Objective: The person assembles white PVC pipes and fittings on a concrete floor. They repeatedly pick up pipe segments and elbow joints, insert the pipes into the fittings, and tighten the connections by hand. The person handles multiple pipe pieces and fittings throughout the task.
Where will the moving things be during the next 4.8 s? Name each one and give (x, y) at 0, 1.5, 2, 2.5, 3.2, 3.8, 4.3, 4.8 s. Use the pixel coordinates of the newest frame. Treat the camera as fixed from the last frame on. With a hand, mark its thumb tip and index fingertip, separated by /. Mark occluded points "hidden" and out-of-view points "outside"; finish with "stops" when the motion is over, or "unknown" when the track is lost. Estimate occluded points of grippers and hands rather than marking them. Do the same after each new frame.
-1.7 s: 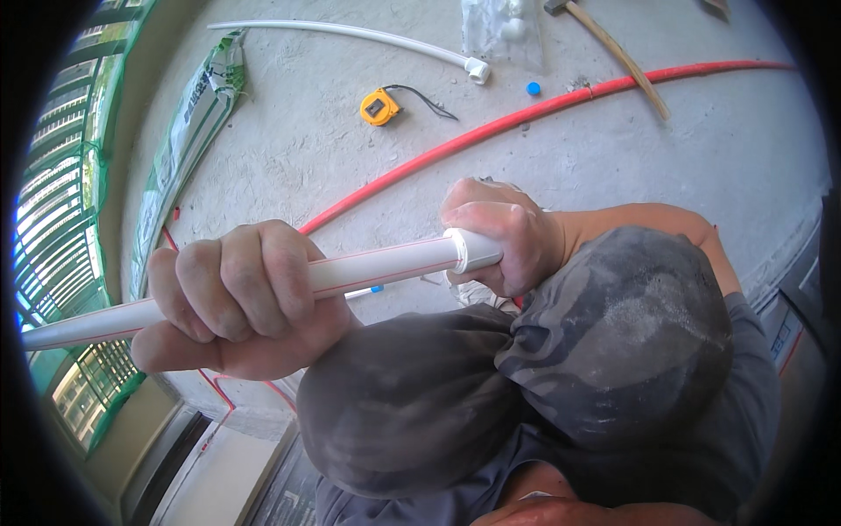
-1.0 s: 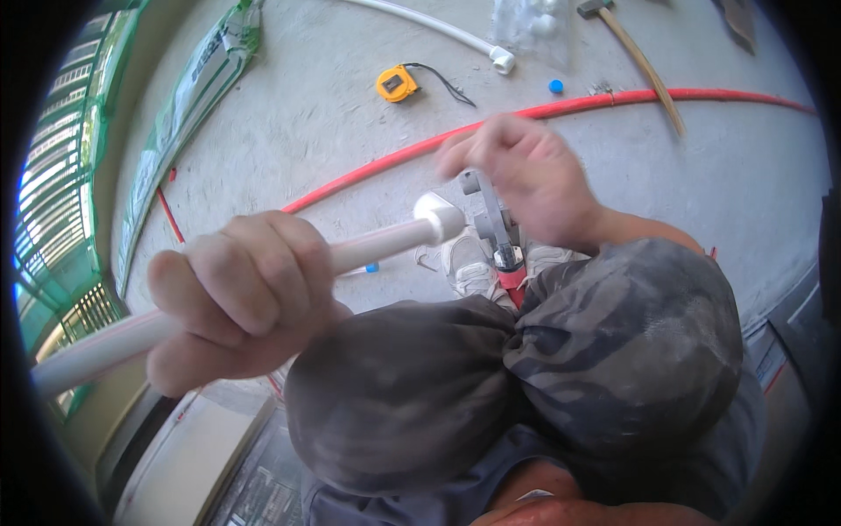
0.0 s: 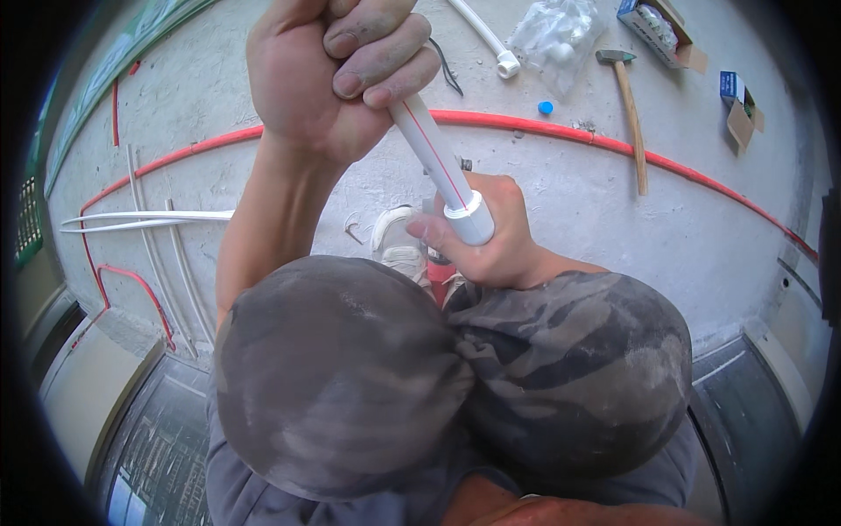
white pipe with elbow fitting: (388, 85) (404, 52) (200, 158) (176, 190) (177, 179) (189, 155) (168, 177) (421, 3)
left hand: outside/(325, 10) (470, 20)/(417, 27) (465, 174)/(354, 179) (453, 227)/(333, 218) (441, 267)/(345, 208) (420, 257)/(359, 184) (416, 195)/(367, 187) (500, 31)/(458, 60)
right hand: (417, 224)/(444, 226) (427, 235)/(440, 247) (406, 284)/(416, 274) (403, 285)/(411, 276) (403, 263)/(416, 255) (422, 229)/(438, 206) (422, 221)/(442, 206) (428, 219)/(430, 225)

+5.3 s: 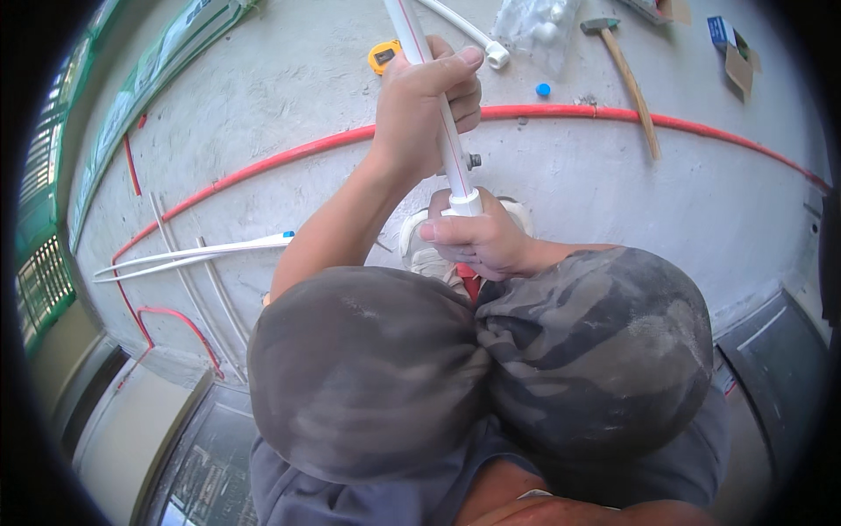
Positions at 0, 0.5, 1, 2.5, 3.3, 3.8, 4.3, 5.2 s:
white pipe with elbow fitting: (411, 39) (409, 51) (420, 48) (361, 45) (375, 36) (375, 33) (360, 41) (226, 24)
left hand: (474, 51)/(439, 75) (485, 78)/(443, 98) (495, 79)/(444, 85) (429, 62)/(400, 75) (439, 61)/(416, 68) (442, 60)/(419, 67) (432, 60)/(399, 72) (369, 71)/(344, 64)
right hand: (427, 229)/(445, 233) (431, 247)/(444, 241) (477, 244)/(478, 257) (468, 157)/(450, 205) (470, 157)/(457, 203) (475, 155)/(459, 200) (476, 159)/(447, 209) (492, 122)/(481, 127)

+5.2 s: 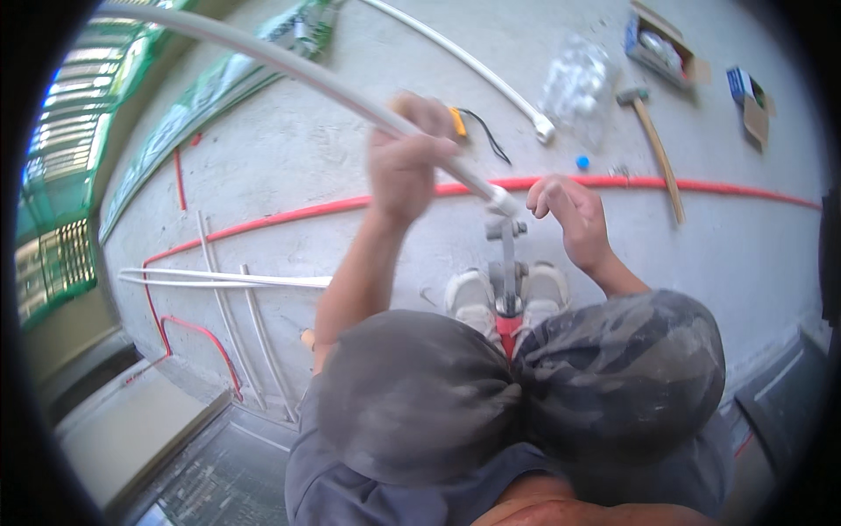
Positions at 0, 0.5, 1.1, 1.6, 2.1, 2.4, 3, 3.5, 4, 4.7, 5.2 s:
white pipe with elbow fitting: (315, 76) (403, 59) (442, 41) (466, 37) (464, 28) (438, 30) (470, 50) (442, 34) (445, 36) (441, 33) (468, 55)
long straight white pipe: (210, 275) (210, 275) (208, 294) (213, 275) (220, 260) (224, 259) (237, 251) (231, 251) (229, 251) (228, 251) (245, 247)
blue pipe end cap: hidden hidden (359, 302) (360, 273) (370, 246) (366, 247) (372, 242) (369, 239) stops
left hand: (444, 145)/(422, 135) (496, 114)/(493, 121) (344, 296)/(344, 283) (343, 270)/(343, 269) (359, 250)/(356, 247) (358, 251)/(357, 248) (359, 251)/(357, 246) (363, 247)/(361, 243) stops
right hand: (541, 195)/(530, 199) (516, 179)/(513, 160) (560, 166)/(550, 148) (567, 169)/(557, 157) (552, 120)/(544, 111) (537, 120)/(535, 109) (540, 106)/(535, 107) (533, 106)/(531, 102) (530, 114)/(532, 106) (527, 114)/(531, 105) (526, 102)/(529, 104)

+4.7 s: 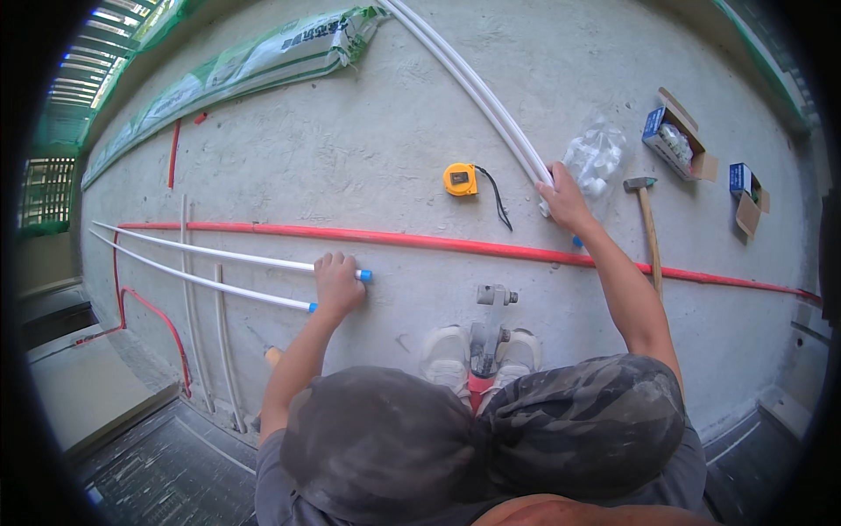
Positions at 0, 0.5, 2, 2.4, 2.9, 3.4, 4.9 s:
white pipe with elbow fitting: (478, 83) (499, 113) (478, 75) (500, 107) (534, 122) (587, 182) (453, 98)
white pipe with elbow fitting: (470, 89) (491, 117) (469, 83) (488, 112) (474, 116) (474, 116) (493, 137)
long straight white pipe: (217, 254) (230, 254) (217, 255) (221, 254) (228, 254) (235, 255) (236, 251)
right hand: (539, 184)/(545, 175) (542, 173)/(544, 174) (542, 180)/(538, 179) (533, 182)/(527, 178) (559, 179)/(542, 189) (605, 242)/(558, 247) (518, 211)/(522, 198)

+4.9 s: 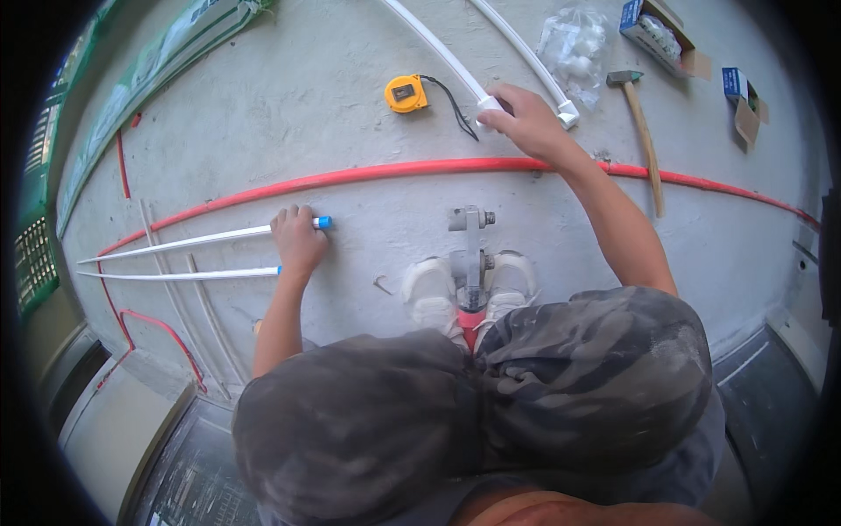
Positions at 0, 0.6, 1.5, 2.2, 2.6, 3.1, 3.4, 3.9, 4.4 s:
white pipe with elbow fitting: (431, 39) (651, 113) (713, 190) (703, 167) (699, 176) (706, 222) (725, 260) (708, 194) (529, 11)
long straight white pipe: (191, 242) (197, 240) (163, 287) (153, 288) (161, 284) (174, 281) (180, 257) (228, 226) (233, 216)
blue pipe end cap: (323, 222) (325, 221) (309, 236) (296, 256) (300, 240) (294, 245) (317, 204) (420, 170) (483, 142)
left hand: (309, 228)/(309, 222) (309, 225)/(309, 219) (295, 251)/(293, 250) (284, 265)/(282, 259) (296, 253)/(297, 244) (300, 256)/(294, 244) (316, 214)/(312, 198) (415, 182)/(407, 174) (415, 167)/(401, 157)
right hand: (478, 118)/(481, 103) (526, 248)/(502, 167) (576, 175)/(576, 146) (549, 199)/(545, 172) (545, 195)/(544, 170) (551, 178)/(539, 158) (537, 197)/(529, 179) (520, 193)/(521, 194) (522, 122)/(535, 131)

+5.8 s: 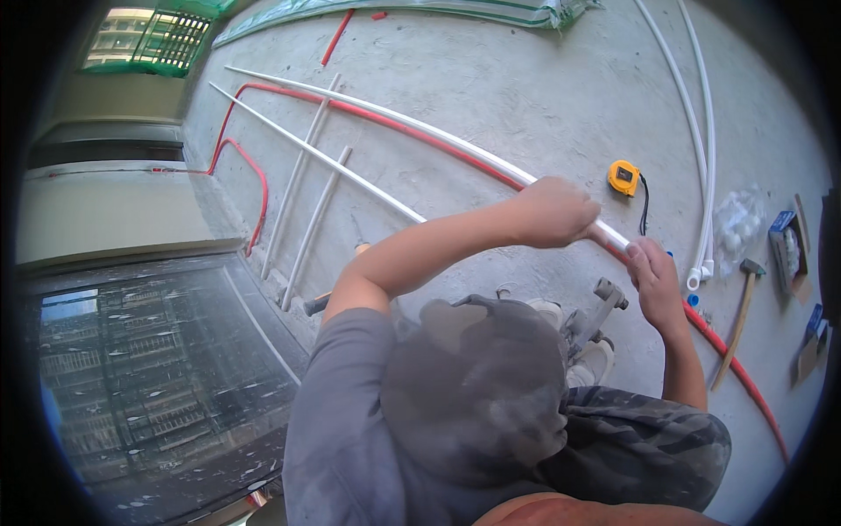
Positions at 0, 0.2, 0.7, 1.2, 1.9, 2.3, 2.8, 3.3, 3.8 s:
white pipe with elbow fitting: (710, 125) (710, 125) (710, 125) (717, 170) (762, 252) (790, 323) (756, 383) (733, 393) (761, 318)
long straight white pipe: (420, 126) (423, 129) (431, 138) (435, 152) (403, 132) (404, 125) (448, 161) (469, 183) (465, 183)
left hand: (601, 242)/(577, 222) (601, 255)/(575, 234) (570, 247)/(548, 221) (548, 243)/(532, 221) (556, 238)/(538, 218) (555, 236)/(539, 214) (548, 252)/(531, 233) (558, 270)/(542, 253) (565, 273)/(547, 254)
right hand: (627, 255)/(626, 251) (609, 260)/(614, 244) (676, 267)/(688, 253) (693, 258)/(710, 250) (695, 292)/(690, 284) (711, 311)/(723, 303) (689, 334)/(704, 302) (623, 325)/(636, 313) (617, 321)/(629, 309)

